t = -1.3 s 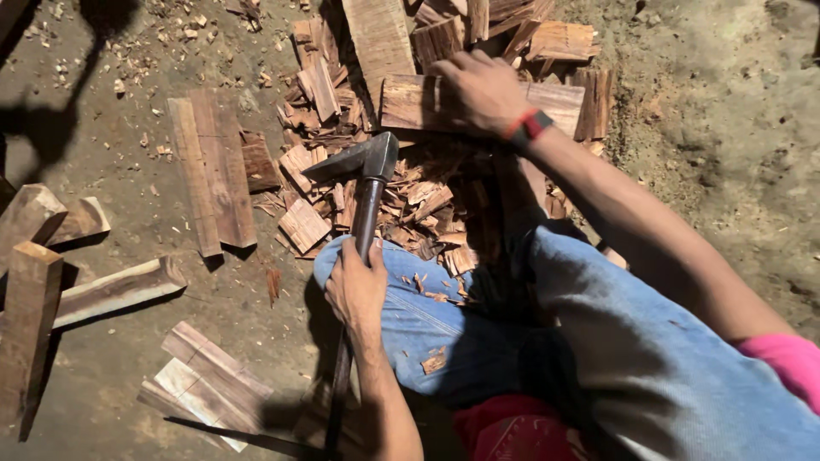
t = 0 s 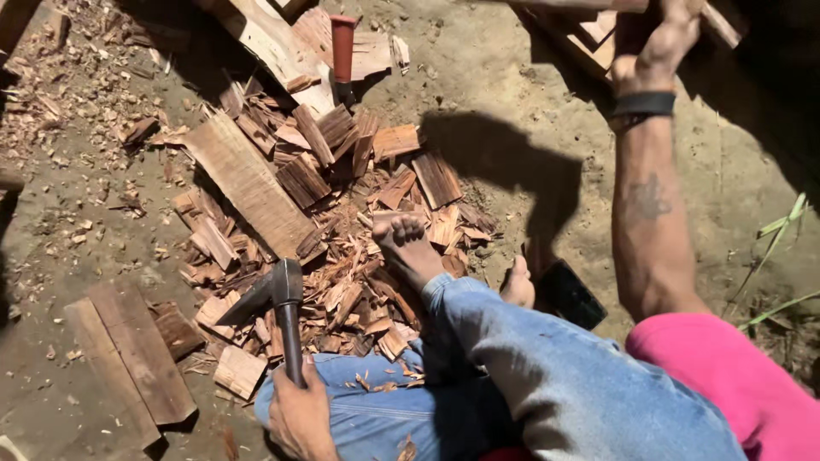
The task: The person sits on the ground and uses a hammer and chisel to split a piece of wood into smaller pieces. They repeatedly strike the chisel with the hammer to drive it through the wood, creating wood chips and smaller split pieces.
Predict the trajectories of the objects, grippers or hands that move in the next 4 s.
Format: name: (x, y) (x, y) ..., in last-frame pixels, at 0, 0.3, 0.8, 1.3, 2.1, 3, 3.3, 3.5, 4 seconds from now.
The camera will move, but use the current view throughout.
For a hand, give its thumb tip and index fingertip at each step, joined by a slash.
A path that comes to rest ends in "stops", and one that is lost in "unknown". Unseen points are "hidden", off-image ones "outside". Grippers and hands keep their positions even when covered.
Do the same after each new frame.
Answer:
long-handled adze hammer: (288, 320) (289, 324) (298, 341) (305, 342) (309, 325) outside (110, 407) (135, 384) (225, 458)
rectangular wood plank with pencil line: (589, 5) (415, 103) (346, 200) (354, 222) (350, 228) (337, 235) stops
red-handled chisel: (342, 58) hidden hidden hidden hidden hidden hidden (264, 169) (278, 179)
left hand: (309, 358)/(290, 371) (317, 348)/(277, 348) (324, 230)/(247, 224) (357, 266)/(329, 280) (338, 330)/(314, 339) outside/(20, 454) (197, 352)/(174, 343) (234, 333)/(245, 313) (295, 357)/(271, 352)
right hand: outside (500, 73)/(505, 94) (431, 174)/(415, 145) (439, 200)/(415, 161) (425, 185)/(406, 174) unknown

